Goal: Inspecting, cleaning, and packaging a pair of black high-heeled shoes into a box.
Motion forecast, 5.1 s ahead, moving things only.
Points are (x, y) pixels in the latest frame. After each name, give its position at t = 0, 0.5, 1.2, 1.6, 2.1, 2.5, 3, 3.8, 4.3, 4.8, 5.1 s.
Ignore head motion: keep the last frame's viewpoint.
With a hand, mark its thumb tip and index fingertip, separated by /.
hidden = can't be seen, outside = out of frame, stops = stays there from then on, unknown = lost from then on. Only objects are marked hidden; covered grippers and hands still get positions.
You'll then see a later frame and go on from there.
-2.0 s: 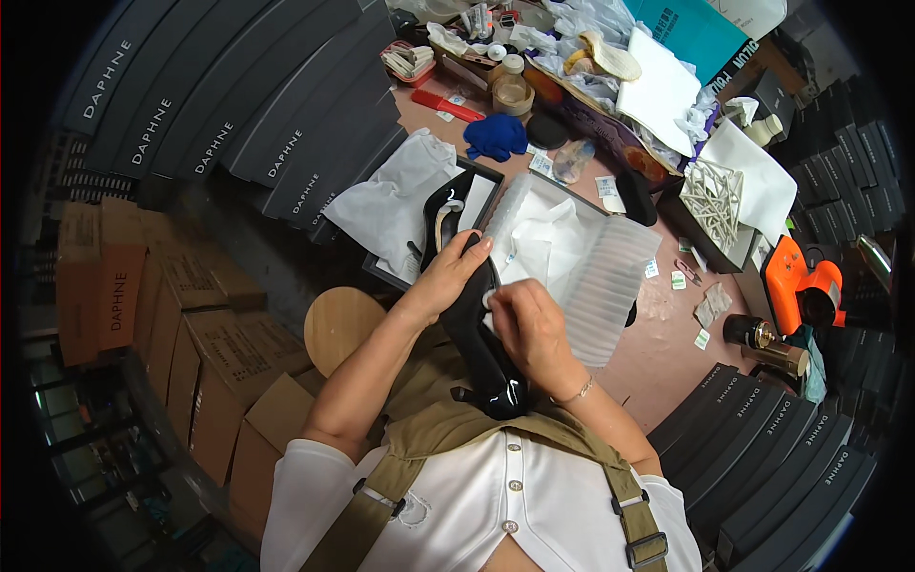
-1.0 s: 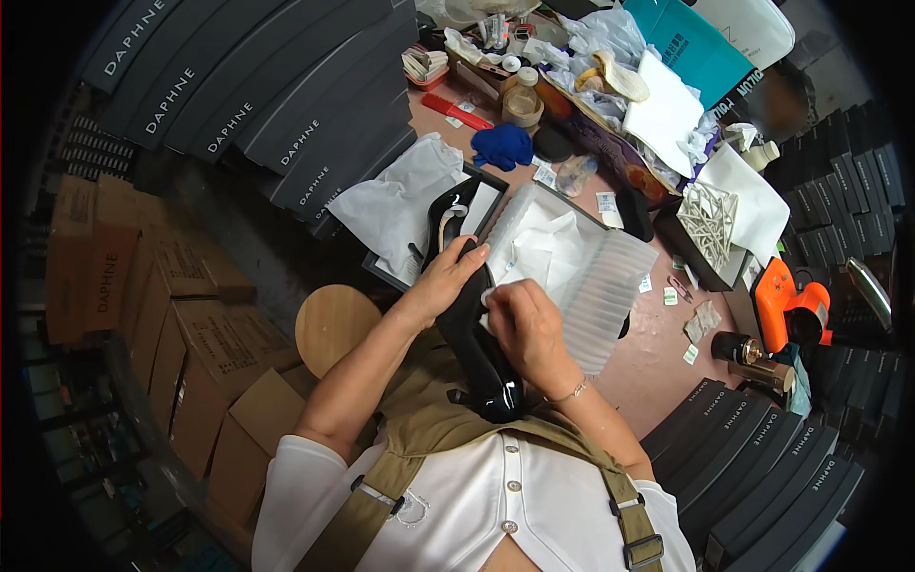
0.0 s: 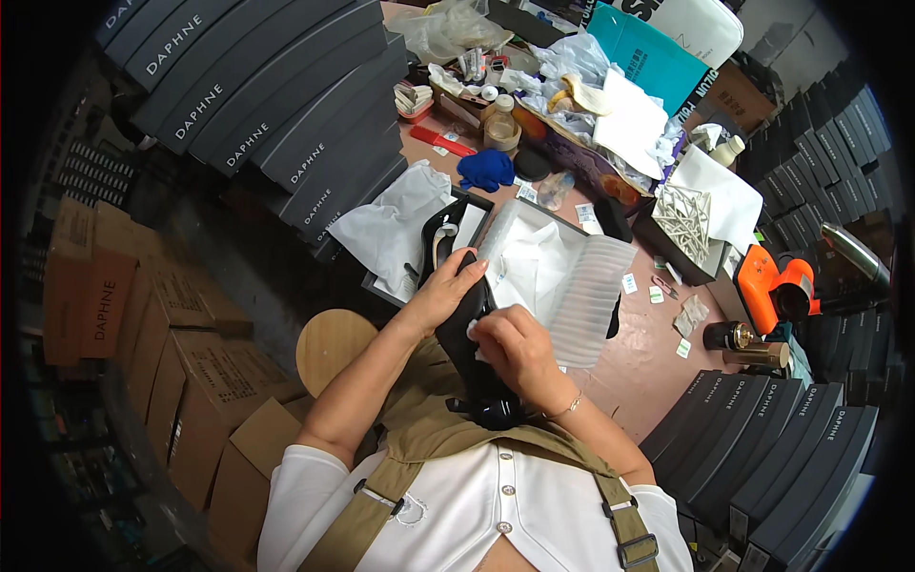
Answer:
black patent high-heeled shoe: (466, 340) (475, 353) (475, 311) (644, 259) (742, 241) (749, 238) (768, 236) (773, 237) stops
small white cleaning cloth: (475, 336) (492, 299) (507, 360) (683, 337) hidden hidden hidden hidden hidden hidden hidden
left hand: (480, 258)/(479, 256) (481, 270)/(481, 264) (453, 261)/(491, 276) (651, 197)/(661, 219) (753, 198)/(754, 217) (757, 196)/(760, 213) (778, 203)/(777, 212) (784, 201)/(782, 205) (783, 199)/(782, 206) (785, 197)/(787, 207) (784, 191)/(790, 206)
right hand: (479, 339)/(479, 329) (498, 306)/(499, 298) (505, 341)/(497, 344) (712, 302)/(707, 296) (748, 264)/(753, 271) (744, 264)/(751, 271) (747, 266)/(754, 272) (748, 267)/(754, 272) (748, 268)/(755, 271) (744, 277)/(755, 272) (736, 279)/(755, 273)

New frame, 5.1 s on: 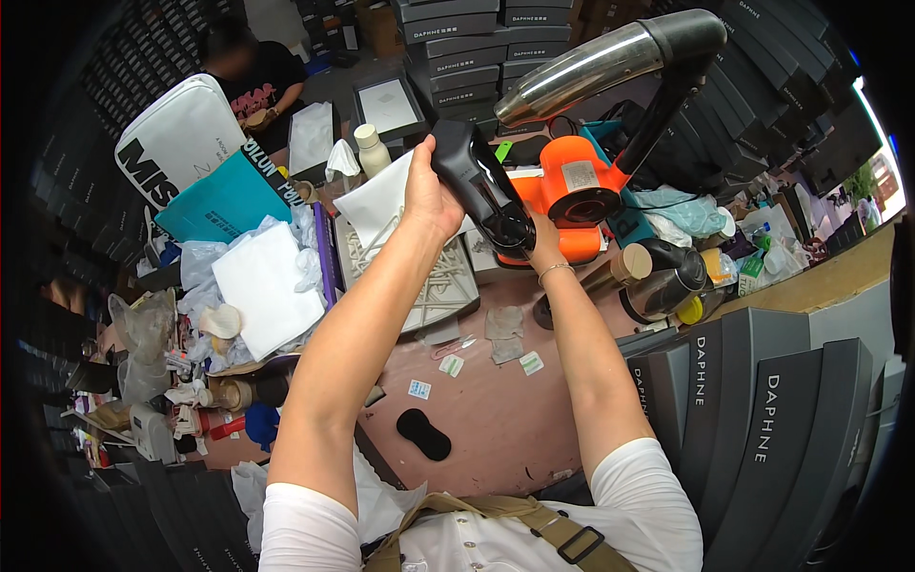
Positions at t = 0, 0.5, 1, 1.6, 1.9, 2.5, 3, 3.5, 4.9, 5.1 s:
black patent high-heeled shoe: (480, 186) (481, 186) (482, 185) (482, 186) (480, 186) (477, 186) (473, 186) (474, 187) (367, 533) (351, 559)
small white cleaning cloth: hidden hidden hidden hidden hidden hidden hidden hidden (387, 500) outside
right hand: (513, 241)/(525, 209) (512, 241)/(524, 208) (514, 240)/(525, 210) (512, 242)/(523, 209) (517, 239)/(524, 208) (517, 233)/(523, 208) (516, 225)/(522, 209) (514, 225)/(522, 210) (374, 481)/(370, 475) (340, 566)/(342, 561)

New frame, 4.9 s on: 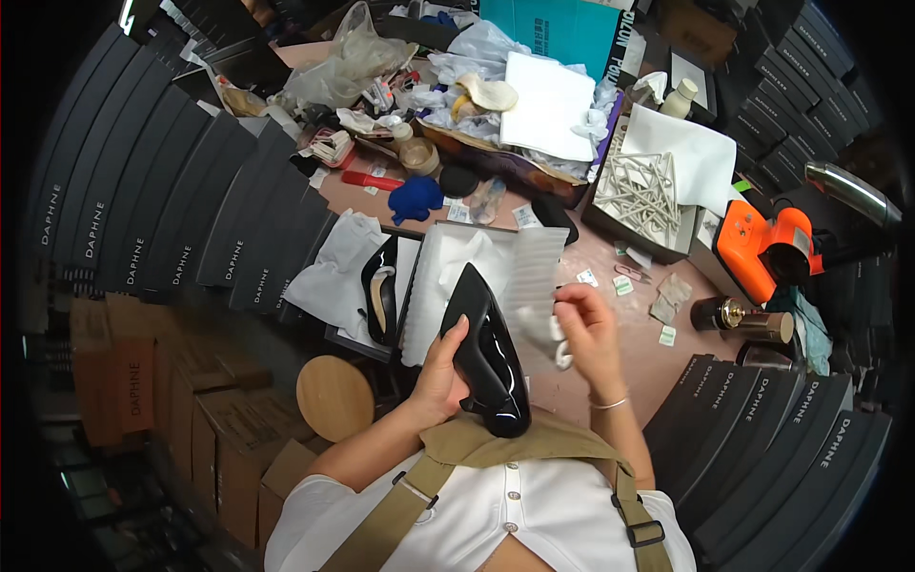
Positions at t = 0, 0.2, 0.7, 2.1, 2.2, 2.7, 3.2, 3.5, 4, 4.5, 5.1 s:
black patent high-heeled shoe: (485, 350) (428, 366) (365, 370) (370, 353) (371, 351) (373, 357) (370, 357) (371, 355) (376, 354) stops
small white cleaning cloth: (548, 332) (434, 388) (354, 367) (362, 355) (362, 375) (376, 374) (373, 372) (373, 374) (372, 379) (371, 389) (374, 374)
left hand: (463, 318)/(489, 317) (416, 339)/(446, 341) (349, 350)/(377, 345) (353, 347)/(386, 342) (353, 349)/(385, 341) (355, 347)/(382, 333) (356, 349)/(383, 333) (356, 348)/(384, 333) (354, 344)/(390, 338) (353, 347)/(387, 339) (361, 351)/(387, 332)
right hand: (557, 306)/(556, 299) (433, 362)/(446, 358) (365, 367)/(358, 354) (376, 366)/(364, 352) (377, 374)/(365, 362) (384, 367)/(384, 355) (376, 358)/(369, 344) (380, 364)/(372, 353) (381, 365)/(372, 358) (379, 371)/(369, 365) (380, 361)/(370, 354)

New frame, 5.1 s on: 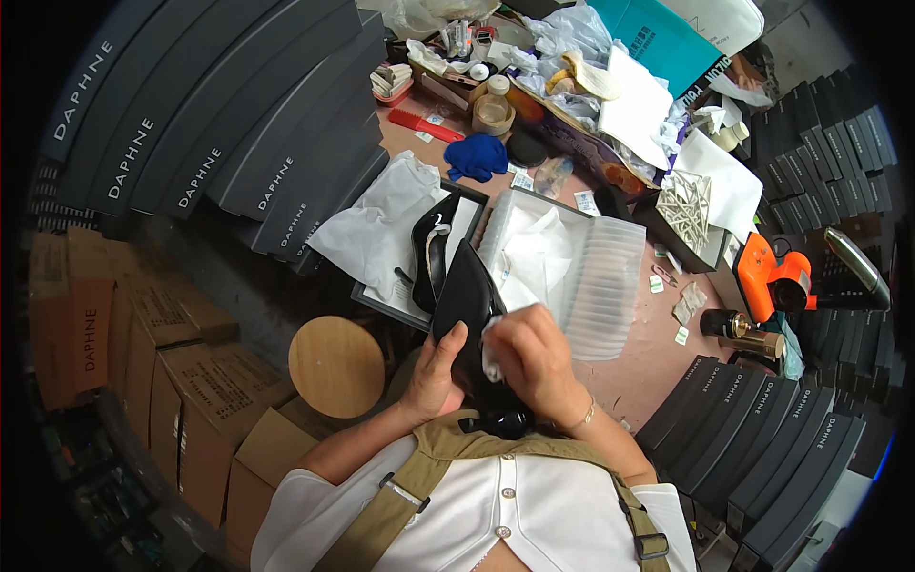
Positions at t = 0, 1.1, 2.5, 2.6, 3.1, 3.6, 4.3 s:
black patent high-heeled shoe: (473, 332) (483, 332) (484, 318) (481, 316) (492, 324) (495, 305) (491, 325)
small white cleaning cloth: (490, 356) (544, 259) (525, 322) (537, 324) (505, 277) (526, 332) (525, 362)
left hand: (458, 325)/(477, 303) (454, 311)/(476, 294) (456, 283)/(487, 277) (456, 279)/(490, 278) (463, 279)/(498, 287) (466, 270)/(502, 270) (497, 322)/(510, 314)
right hand: (493, 340)/(493, 332) (555, 244)/(558, 237) (534, 314)/(542, 302) (537, 310)/(545, 298) (507, 283)/(515, 274) (531, 321)/(535, 303) (531, 358)/(527, 350)

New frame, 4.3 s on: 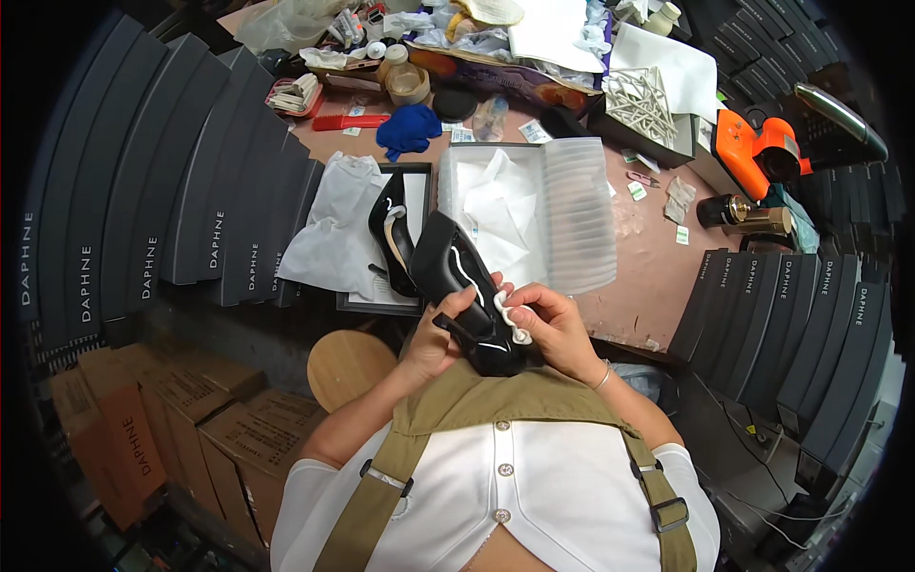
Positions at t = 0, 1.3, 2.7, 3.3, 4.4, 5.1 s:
black patent high-heeled shoe: (465, 290) (466, 293) (460, 294) (429, 264) (456, 206) (421, 256)
small white cleaning cloth: (510, 317) (539, 329) (506, 340) (569, 302) (641, 221) (641, 221)
left hand: (467, 286)/(483, 272) (474, 284)/(466, 265) (472, 303)/(479, 275) (427, 262)/(449, 245) (453, 192)/(453, 178) (390, 254)/(447, 249)
right hand: (514, 311)/(509, 304) (541, 329)/(541, 312) (509, 339)/(510, 328) (583, 284)/(585, 278) (512, 300)/(497, 263) (439, 258)/(430, 235)

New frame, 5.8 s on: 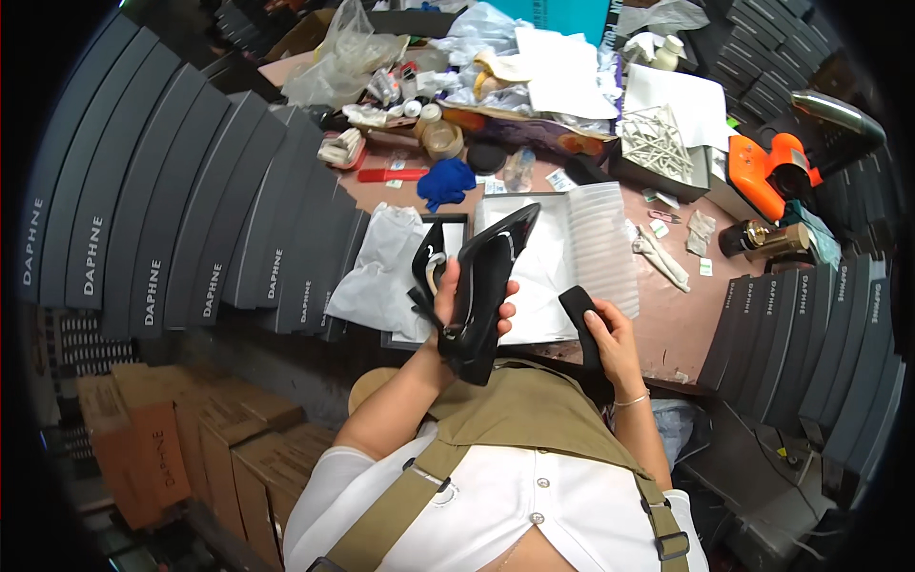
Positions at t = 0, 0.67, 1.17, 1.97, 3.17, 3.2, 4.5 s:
black patent high-heeled shoe: (485, 290) (511, 287) (502, 274) (542, 265) (478, 314) (493, 320) (525, 275)
black patent high-heeled shoe: (429, 266) (429, 266) (429, 266) (429, 266) (429, 266) (429, 266) (480, 289)
black polishing sponge: (583, 323) (590, 323) (602, 296) (574, 293) (515, 324) (515, 324) hidden
left hand: (442, 262)/(507, 269) (485, 238)/(537, 248) (487, 241)/(514, 244) (525, 287)/(523, 261) (466, 306)/(488, 301) (473, 305)/(491, 300) (431, 314)/(460, 312)
right hand: (585, 314)/(581, 305) (592, 321)/(591, 296) (606, 290)/(607, 268) (568, 284)/(569, 270) (530, 347)/(523, 324) (523, 346)/(518, 326) (481, 310)/(478, 298)

